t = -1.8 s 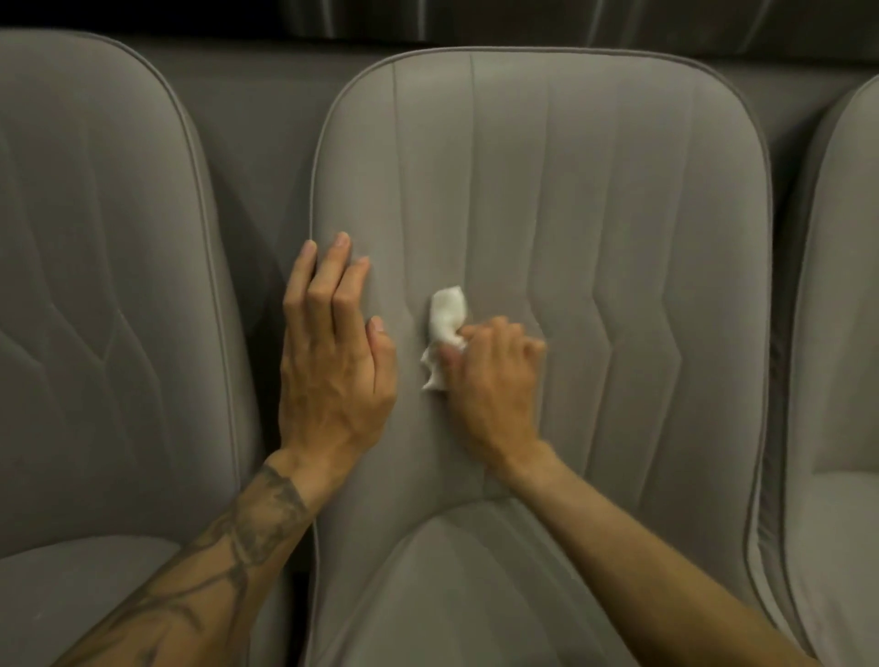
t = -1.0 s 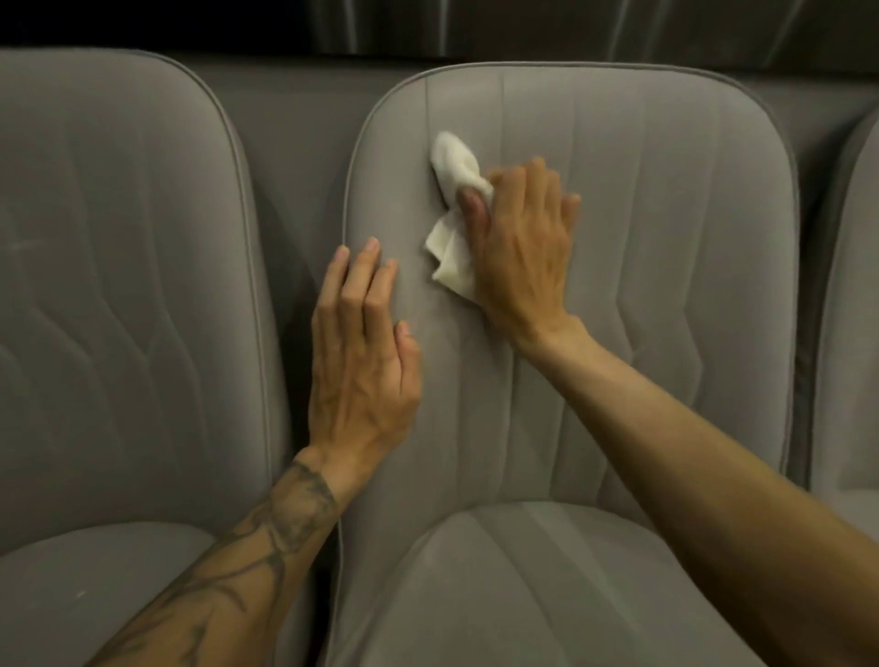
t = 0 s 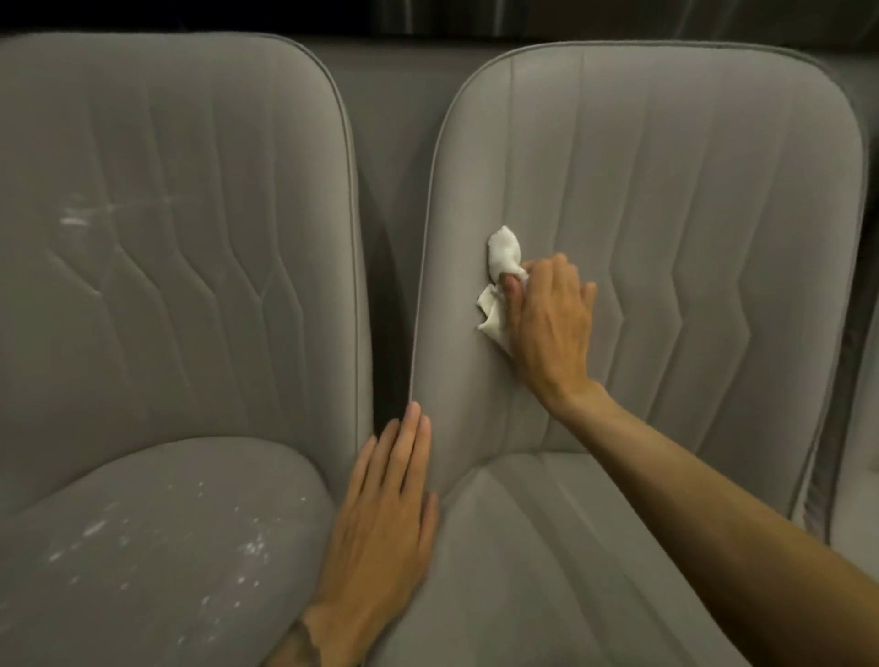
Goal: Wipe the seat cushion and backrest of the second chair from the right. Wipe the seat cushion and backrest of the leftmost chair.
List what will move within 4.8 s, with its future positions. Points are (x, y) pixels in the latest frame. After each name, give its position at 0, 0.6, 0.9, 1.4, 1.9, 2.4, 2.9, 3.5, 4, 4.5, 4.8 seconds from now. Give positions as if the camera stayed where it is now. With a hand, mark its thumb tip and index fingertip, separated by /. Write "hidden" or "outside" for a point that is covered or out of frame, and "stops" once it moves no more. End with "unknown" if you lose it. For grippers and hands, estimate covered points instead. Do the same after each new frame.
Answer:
white towel: (500, 286) (471, 484) (469, 550) (416, 622) (260, 636) (282, 601) (239, 575) (226, 513) (161, 522) (168, 515) (136, 528)
left hand: (428, 494)/(420, 423) (417, 559)/(418, 497) (409, 572)/(416, 503) (365, 649)/(378, 575) (5, 655)/(94, 572) outside/(50, 522) outside/(51, 526) outside/(51, 533) outside/(50, 530) outside/(44, 533) outside/(44, 530)
right hand: (519, 276)/(530, 290) (472, 477)/(484, 478) (475, 525)/(489, 535) (418, 608)/(441, 631) (261, 617)/(295, 599) (278, 596)/(317, 570) (237, 564)/(264, 565) (214, 512)/(242, 515) (156, 520)/(184, 524) (161, 511)/(194, 510) (127, 530)/(159, 527)

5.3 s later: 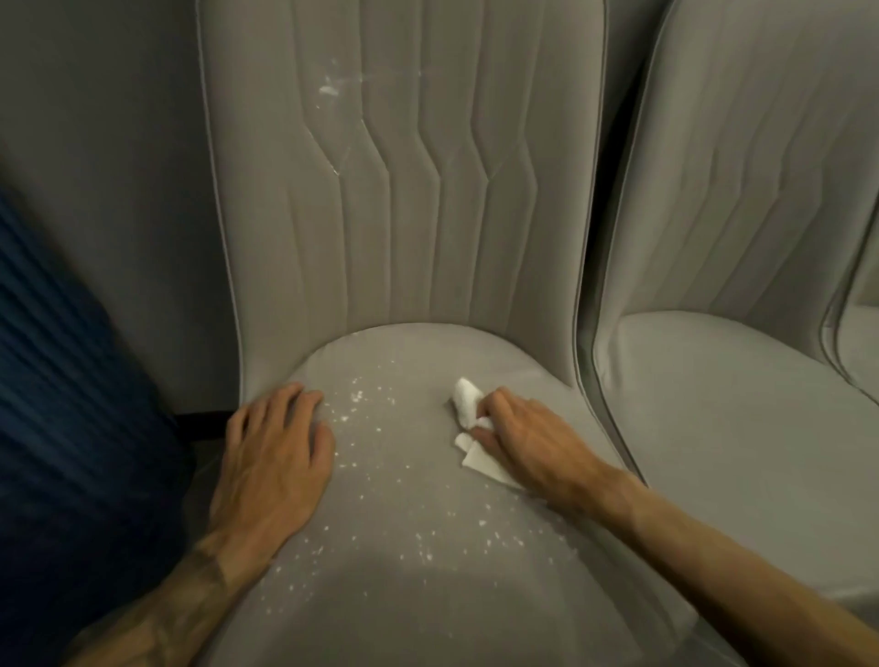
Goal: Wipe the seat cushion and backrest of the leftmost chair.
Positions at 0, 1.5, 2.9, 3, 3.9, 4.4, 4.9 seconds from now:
white towel: (475, 430) (528, 486) (355, 376) (361, 381) (316, 406) (337, 425) (388, 448)
left hand: (317, 425)/(316, 404) (309, 431)/(311, 411) (236, 459)/(240, 439) (237, 458)/(240, 437) (234, 456)/(235, 427) (229, 469)/(238, 436) (233, 471)/(242, 435)
right hand: (473, 425)/(487, 422) (525, 482)/(543, 488) (354, 371)/(370, 371) (365, 369)/(380, 370) (318, 391)/(333, 392) (334, 410)/(355, 408) (387, 434)/(404, 432)

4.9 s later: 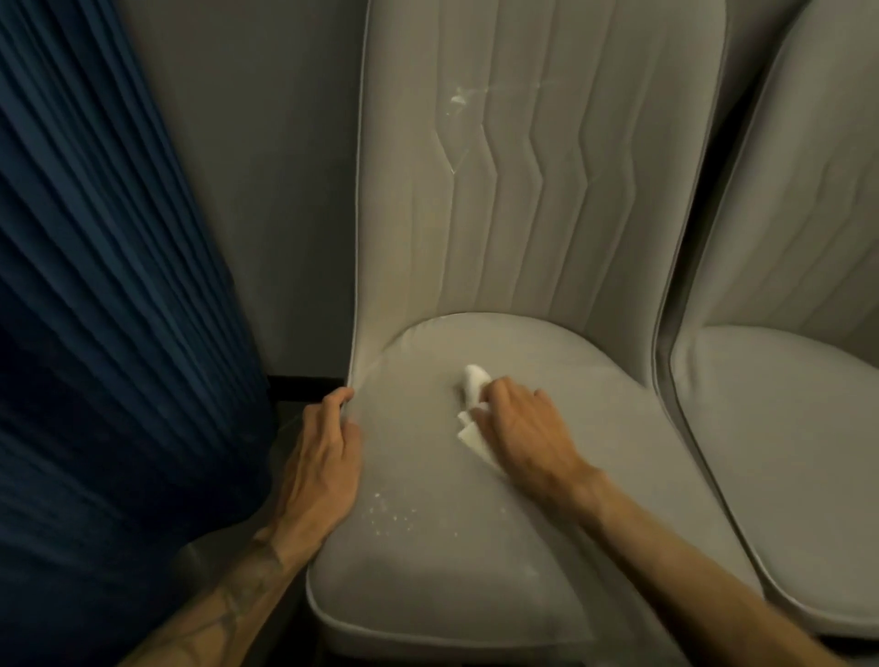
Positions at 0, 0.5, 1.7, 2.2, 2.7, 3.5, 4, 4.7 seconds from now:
white towel: (475, 415) (464, 475) (422, 560) (357, 517) (320, 579) (335, 529) (379, 578) (455, 534)
left hand: (346, 416)/(351, 389) (350, 416)/(354, 391) (349, 417)/(352, 390) (350, 413)/(351, 390) (352, 416)/(349, 391) (330, 466)/(325, 435) (360, 462)/(350, 426) (368, 462)/(363, 429)
right hand: (476, 402)/(489, 403) (461, 470)/(474, 462) (432, 552)/(448, 562) (355, 506)/(369, 503) (315, 571)/(335, 563) (333, 512)/(352, 495) (377, 586)/(393, 578) (457, 523)/(469, 525)

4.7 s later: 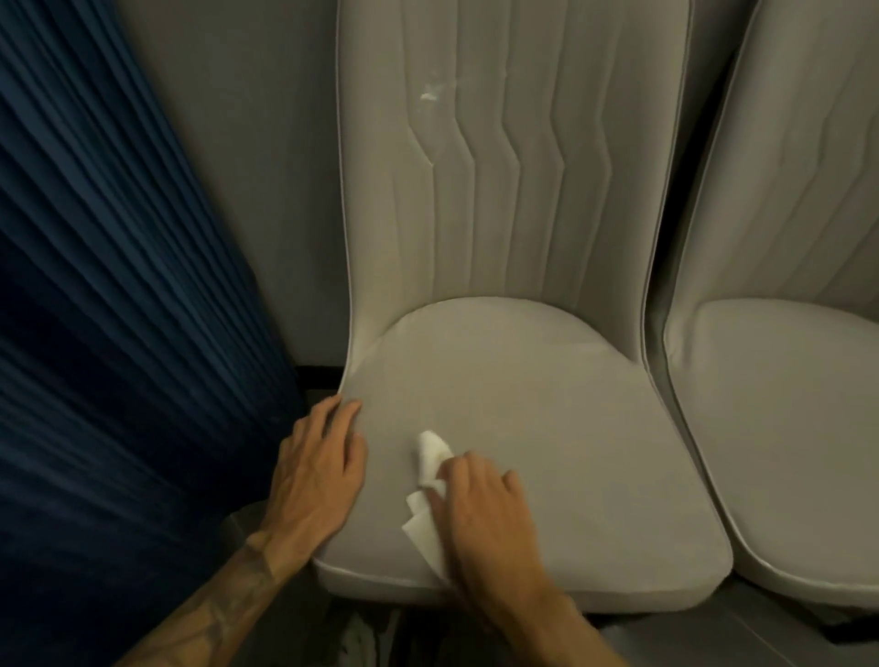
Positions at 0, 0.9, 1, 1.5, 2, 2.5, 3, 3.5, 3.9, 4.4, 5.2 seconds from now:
white towel: (430, 498) (513, 317) (523, 320) (473, 312) (409, 326) (419, 330) (409, 328) (407, 338) (486, 230) (551, 86) (524, 15)
left hand: (356, 436)/(355, 408) (376, 367)/(374, 357) (378, 365)/(374, 357) (377, 371)/(376, 361) (377, 373)/(375, 360) (375, 373)/(376, 360) (373, 367)/(375, 356) (385, 358)/(379, 340) (381, 199)/(376, 160) (388, 133)/(384, 80) (390, 136)/(387, 84)
right hand: (431, 488)/(444, 491) (526, 303)/(528, 305) (537, 311)/(541, 313) (477, 301)/(483, 302) (405, 320)/(411, 320) (421, 320)/(423, 315) (412, 316)/(419, 316) (408, 325)/(411, 322) (498, 220)/(508, 215) (561, 85)/(576, 78) (532, 19)/(546, 4)

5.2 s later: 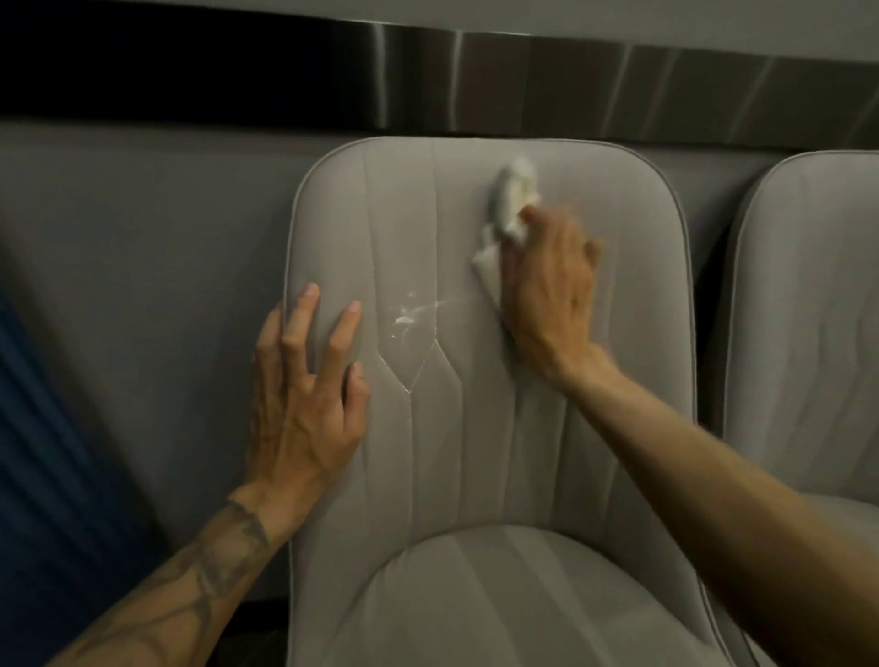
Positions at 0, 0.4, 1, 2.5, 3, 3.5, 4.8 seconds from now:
white towel: (504, 234) (495, 226) (428, 304) (361, 250) (370, 386) (404, 326) (370, 230)
left hand: (347, 364)/(344, 305) (346, 363)/(344, 304) (345, 365)/(343, 306) (331, 362)/(321, 300) (330, 362)/(320, 302) (326, 366)/(318, 301) (320, 363)/(309, 300)
right hand: (514, 239)/(528, 225) (506, 225)/(521, 217) (437, 299)/(450, 289) (369, 246)/(387, 237) (371, 373)/(384, 360) (412, 318)/(424, 308) (378, 222)/(396, 213)

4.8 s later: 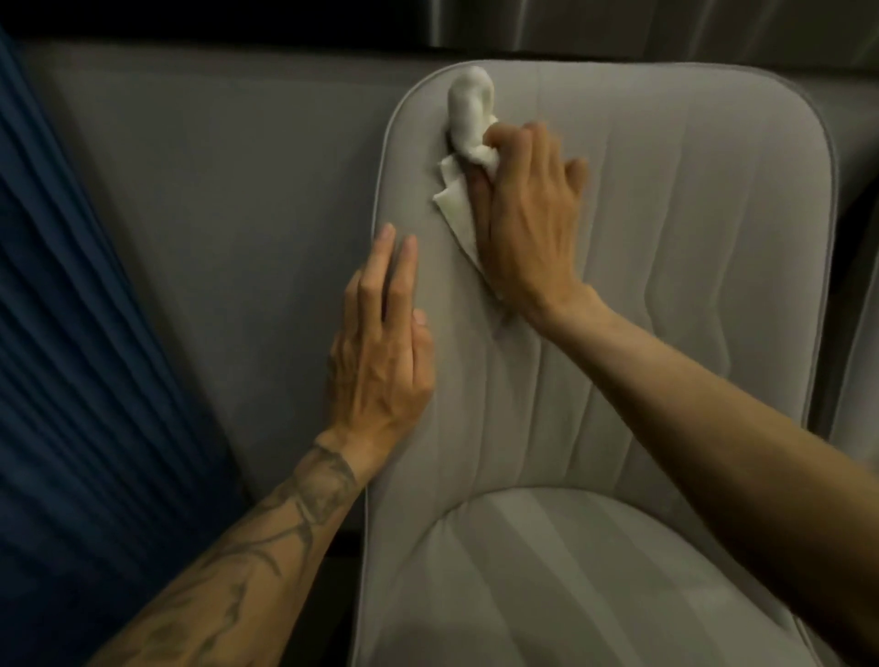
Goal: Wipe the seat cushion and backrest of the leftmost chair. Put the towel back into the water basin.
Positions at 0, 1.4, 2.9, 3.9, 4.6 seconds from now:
white towel: (467, 165) (412, 615) hidden hidden hidden
left hand: (409, 308)/(402, 239) (389, 538)/(390, 468) unknown
right hand: (479, 156)/(497, 146) (412, 610)/(424, 595) unknown

